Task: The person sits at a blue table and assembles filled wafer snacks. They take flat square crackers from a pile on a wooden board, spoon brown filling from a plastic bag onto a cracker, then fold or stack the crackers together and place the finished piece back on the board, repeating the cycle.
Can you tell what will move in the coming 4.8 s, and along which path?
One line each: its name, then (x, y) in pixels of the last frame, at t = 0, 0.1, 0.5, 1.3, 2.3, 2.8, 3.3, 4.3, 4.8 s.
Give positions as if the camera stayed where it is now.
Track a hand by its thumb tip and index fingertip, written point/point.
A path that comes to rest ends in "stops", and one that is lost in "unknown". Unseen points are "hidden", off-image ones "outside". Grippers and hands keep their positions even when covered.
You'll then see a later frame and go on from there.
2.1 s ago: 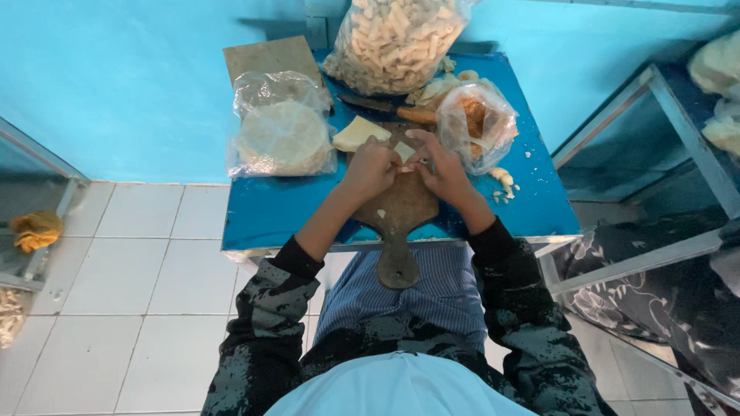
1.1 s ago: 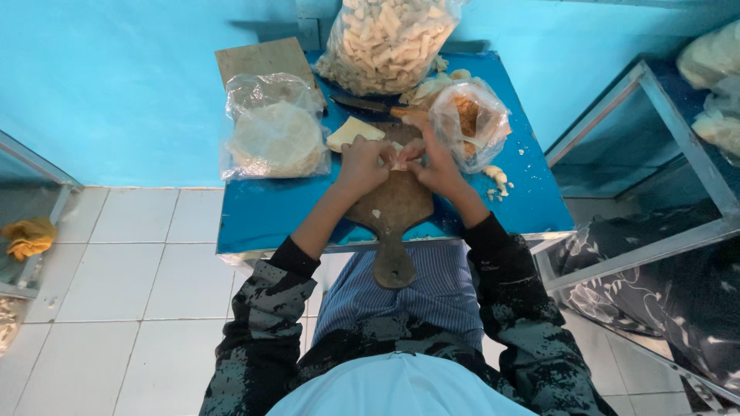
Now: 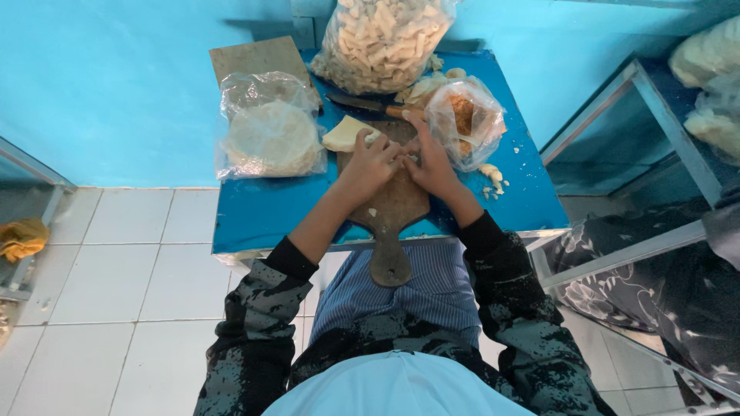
pale triangular pastry wrapper: (401, 155) (401, 155) (397, 152) (399, 152) (399, 140) (511, 34) hidden hidden hidden
small white plastic spoon: hidden hidden hidden hidden hidden hidden hidden (465, 125) (492, 116)
left hand: (395, 164)/(401, 155) (391, 170)/(399, 159) (395, 164)/(395, 156) (390, 157)/(393, 152) (403, 149)/(395, 114) (404, 138)/(387, 102) (401, 139)/(386, 107) (401, 141)/(390, 118) (387, 153)/(375, 144)
right hand: (403, 159)/(408, 113) (402, 159)/(408, 114) (400, 160)/(407, 115) (402, 157)/(405, 121) (408, 141)/(424, 101) (504, 38)/(559, 19) unknown

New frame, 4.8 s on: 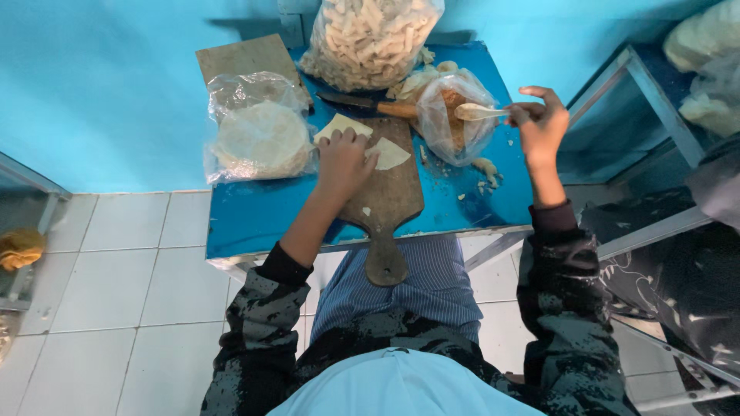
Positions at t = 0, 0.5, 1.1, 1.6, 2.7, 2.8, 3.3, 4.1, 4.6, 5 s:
pale triangular pastry wrapper: (388, 154) (388, 154) (395, 156) (394, 150) (392, 145) (392, 145) (392, 138) (399, 132) (393, 136) (393, 138)
small white plastic spoon: (482, 112) (412, 148) (418, 142) (471, 130) (462, 124) stops
left hand: (377, 153)/(364, 144) (382, 153)/(375, 143) (379, 144)/(373, 127) (380, 148)/(374, 126) (385, 143)/(385, 132) (385, 144)/(384, 135) stops
right hand: (513, 104)/(521, 88) (442, 143)/(447, 126) (451, 145)/(455, 131) (470, 135)/(475, 115) (403, 145)/(410, 111) (403, 143)/(408, 110) (398, 146)/(398, 112) (406, 139)/(412, 103) (400, 144)/(404, 107) (404, 143)/(415, 108)

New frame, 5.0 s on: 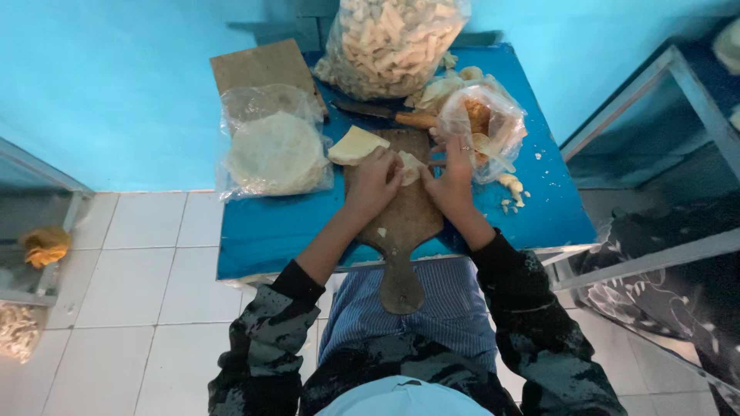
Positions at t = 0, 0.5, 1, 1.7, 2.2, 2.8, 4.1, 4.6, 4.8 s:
right hand: (420, 169)/(433, 135) (420, 165)/(434, 133) (422, 170)/(428, 135) (423, 170)/(427, 135) (424, 163)/(432, 130) (410, 168)/(411, 136) (410, 175)/(413, 137) (413, 171)/(414, 139) (411, 180)/(416, 144)

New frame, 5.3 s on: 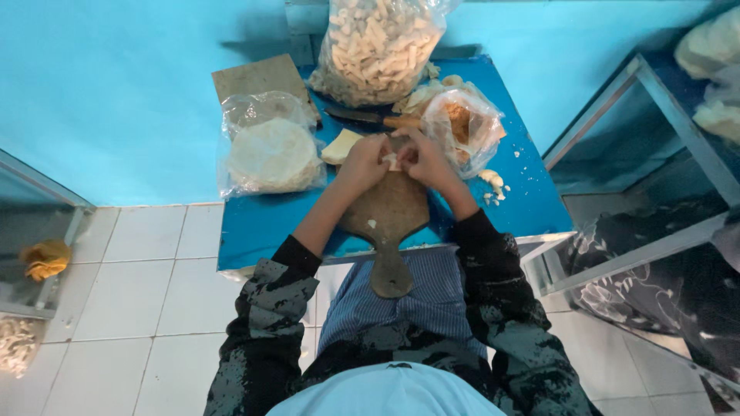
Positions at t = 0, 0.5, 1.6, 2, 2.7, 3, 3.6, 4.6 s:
pale triangular pastry wrapper: (392, 161) (397, 159) (395, 161) (393, 156) (395, 154) (395, 152) (395, 139) hidden
left hand: (393, 157)/(391, 149) (394, 164)/(393, 162) (392, 160)/(397, 157) (394, 155)/(392, 146) (395, 158)/(395, 148) (392, 149)/(393, 143) (396, 137)/(390, 109) (294, 87)/(271, 69)
right hand: (399, 162)/(394, 130) (403, 164)/(401, 133) (401, 160)/(403, 127) (401, 164)/(402, 127) (402, 154)/(398, 122) (402, 154)/(399, 125) (398, 139)/(415, 97) (412, 148)/(412, 118)

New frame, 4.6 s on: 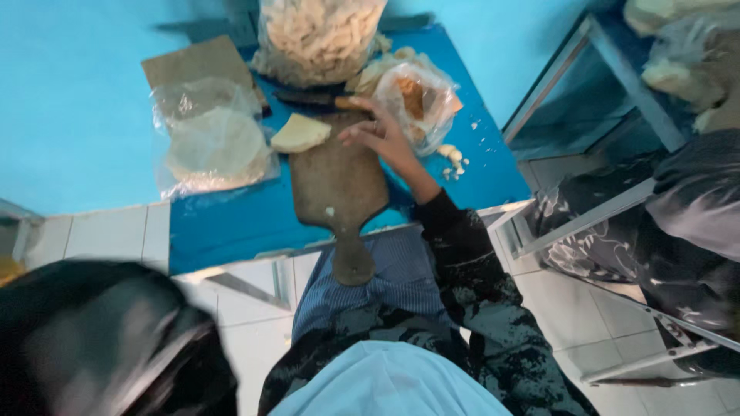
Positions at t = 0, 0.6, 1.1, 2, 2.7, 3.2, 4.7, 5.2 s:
pale triangular pastry wrapper: hidden (288, 137) (283, 136) (324, 130) (328, 153) stops
pale triangular pastry wrapper: hidden hidden hidden hidden (307, 133) (304, 130) (344, 160) (343, 163)
left hand: (137, 81)/(94, 60) outside outside (328, 133)/(327, 120) (306, 127)/(306, 124) (305, 129)/(302, 125) (327, 178)/(331, 165) (308, 134)/(304, 129)
right hand: (355, 132)/(353, 100) (318, 145)/(302, 120) (305, 129)/(291, 102) (353, 136)/(337, 103) (347, 136)/(340, 117) (336, 151)/(314, 121) (366, 170)/(346, 145) (356, 148)/(344, 129)

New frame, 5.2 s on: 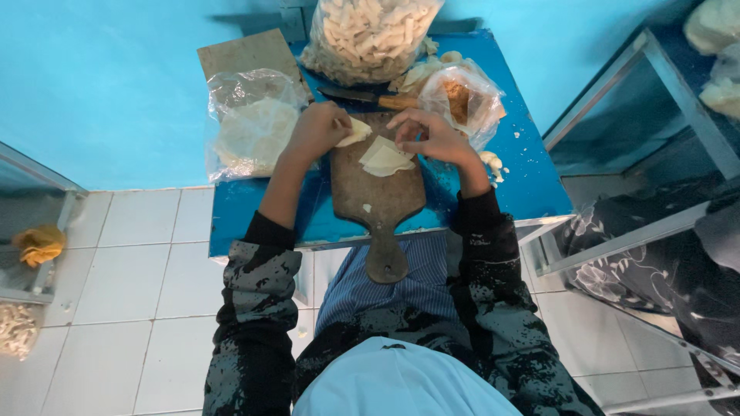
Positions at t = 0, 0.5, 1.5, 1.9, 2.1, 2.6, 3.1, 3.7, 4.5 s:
pale triangular pastry wrapper: (355, 129) (328, 85) (392, 163) (388, 176) stops
pale triangular pastry wrapper: hidden hidden hidden (355, 129) (357, 129) (317, 89) (387, 136) (394, 189) (390, 193)
left hand: (356, 129)/(353, 125) (322, 64)/(325, 62) (374, 177)/(378, 170) (361, 134)/(355, 123) (356, 135)/(353, 126) (311, 65)/(313, 71) (383, 140)/(382, 125) (369, 205)/(376, 196) (352, 99)/(347, 100)
right hand: (401, 148)/(391, 127) (397, 126)/(396, 94) (413, 172)/(392, 153) (412, 165)/(390, 132) (409, 159)/(391, 127) (406, 138)/(397, 111) (402, 141)/(396, 97) (424, 187)/(412, 170) (446, 190)/(443, 170)

